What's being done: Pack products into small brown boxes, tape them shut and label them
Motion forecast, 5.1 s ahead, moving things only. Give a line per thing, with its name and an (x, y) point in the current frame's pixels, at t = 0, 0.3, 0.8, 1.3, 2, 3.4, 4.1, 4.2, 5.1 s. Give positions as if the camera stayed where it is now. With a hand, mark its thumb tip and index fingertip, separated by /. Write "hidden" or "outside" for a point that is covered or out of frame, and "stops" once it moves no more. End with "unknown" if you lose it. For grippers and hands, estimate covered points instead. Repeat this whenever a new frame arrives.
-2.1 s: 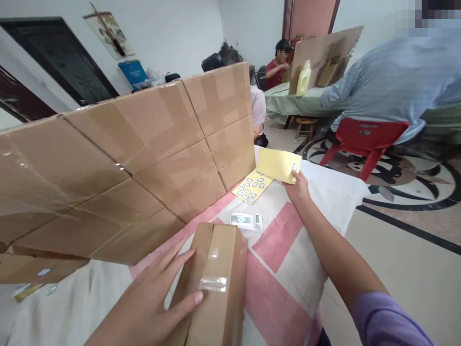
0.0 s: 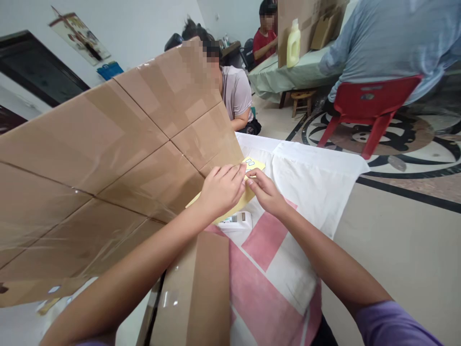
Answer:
small brown cardboard box: (193, 290) (193, 290) (193, 290) (193, 290) (187, 307) (184, 303) (188, 284) (188, 283) (182, 289)
blank yellow backing sheet: (234, 200) (239, 184) (242, 183) (242, 189) stops
small blue-edged label: (249, 174) (228, 183) (188, 201) (190, 264) hidden hidden hidden hidden (148, 307)
left hand: (243, 181)/(244, 165) (219, 165)/(222, 160) (185, 206)/(185, 209) (181, 264)/(175, 271) (160, 303)/(149, 259) (122, 307)/(134, 307) (163, 318)/(174, 322) (162, 318)/(173, 322) outside/(139, 319)
right hand: (247, 180)/(246, 182) (261, 170)/(263, 167) (263, 171)/(264, 163) (202, 269)/(187, 261) (224, 233)/(221, 236) (179, 275)/(163, 275) (188, 268)/(170, 264) (188, 267)/(170, 263) (187, 270)/(168, 267)

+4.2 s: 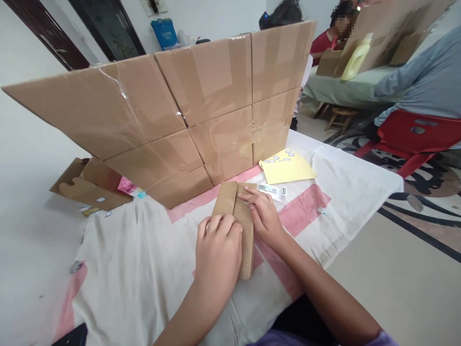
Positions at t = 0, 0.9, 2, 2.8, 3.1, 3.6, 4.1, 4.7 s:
small brown cardboard box: (235, 223) (231, 226) (226, 221) (222, 225) (222, 225) (217, 225) (194, 239) (186, 243)
left hand: (235, 230)/(241, 236) (227, 243)/(232, 219) (239, 228)/(240, 227) (247, 240)/(246, 224) (246, 243)/(245, 226) (229, 247)/(239, 227) (178, 261)/(187, 238) (184, 262)/(186, 234)
right hand: (252, 206)/(239, 198) (250, 208)/(238, 200) (250, 209)/(239, 206) (251, 210)/(240, 203) (251, 211)/(239, 202) (251, 215)/(239, 205) (268, 204)/(267, 207) (241, 269)/(229, 252)

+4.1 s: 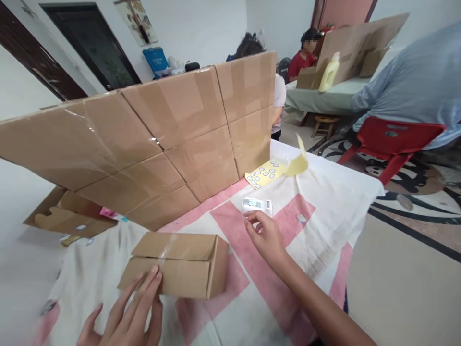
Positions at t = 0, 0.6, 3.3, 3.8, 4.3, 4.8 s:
small brown cardboard box: (66, 216) (66, 216) (66, 216) (66, 216) (57, 214) (28, 228)
printed product pouch: hidden hidden hidden (37, 245) (60, 234) outside
right hand: (247, 222)/(247, 225) (221, 297)/(207, 279) (286, 193)/(288, 195) (116, 246)/(111, 241) (68, 222)/(80, 199) (32, 231)/(51, 207)

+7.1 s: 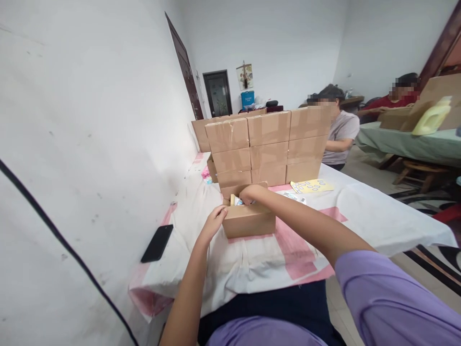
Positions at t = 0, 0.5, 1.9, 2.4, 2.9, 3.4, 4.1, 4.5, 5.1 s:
left hand: (229, 207)/(229, 208) (227, 209)/(227, 210) (251, 213)/(248, 201) (250, 213)/(247, 201) (249, 212)/(245, 202) (249, 212)/(246, 202) (310, 210)/(303, 191) (304, 204)/(295, 189) (306, 206)/(293, 191)

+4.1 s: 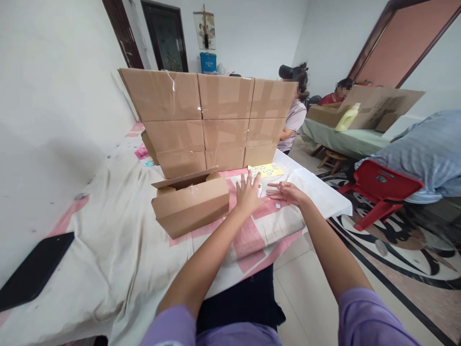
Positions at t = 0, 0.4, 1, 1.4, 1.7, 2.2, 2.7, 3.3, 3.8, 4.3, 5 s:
left hand: (265, 197)/(260, 178) (260, 190)/(252, 174) (261, 192)/(250, 177) (261, 192)/(251, 178) (261, 192)/(251, 178) (261, 192)/(251, 179) (262, 192)/(250, 176) (249, 182)/(247, 180) (249, 179)/(247, 181) (250, 185)/(247, 183) (250, 189)/(247, 181)
right hand: (277, 189)/(283, 192) (285, 192)/(294, 194) (286, 197)/(296, 197) (290, 198)/(300, 198) (300, 202)/(312, 203) (311, 199)/(323, 204) (262, 186)/(265, 189) (267, 184)/(270, 185) (268, 181)/(270, 185) (265, 185)/(274, 188) (275, 183)/(280, 186)

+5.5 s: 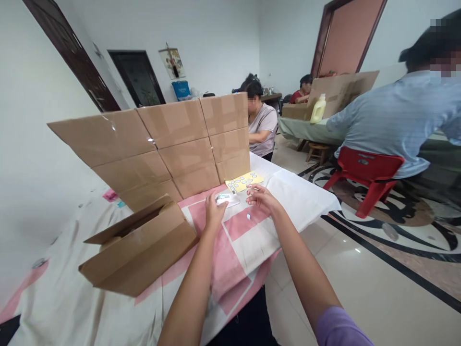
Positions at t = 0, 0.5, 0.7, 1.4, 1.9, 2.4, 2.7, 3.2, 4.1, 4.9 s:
strip of clear tape: (243, 195) (200, 205) (156, 215) (105, 233) (113, 216) (130, 212) (127, 217) (97, 238) (101, 226) (113, 216)
small blue-edged label: hidden (200, 251) (182, 255) (102, 277) (108, 292) (78, 313) (59, 326) (59, 326) hidden hidden
left hand: (226, 201)/(219, 190) (205, 230)/(206, 225) (171, 253)/(168, 240) (126, 273)/(122, 267) (125, 285)/(132, 286) (88, 272)/(86, 283) (91, 267)/(92, 272) (103, 248)/(100, 220) (140, 268)/(120, 237) (144, 252)/(125, 239)
right hand: (249, 192)/(249, 187) (203, 211)/(201, 200) (160, 224)/(158, 211) (106, 241)/(108, 224) (107, 232)/(119, 210) (125, 225)/(134, 209) (123, 226)/(130, 211) (95, 245)/(99, 230) (102, 229)/(102, 217) (108, 219)/(114, 212)

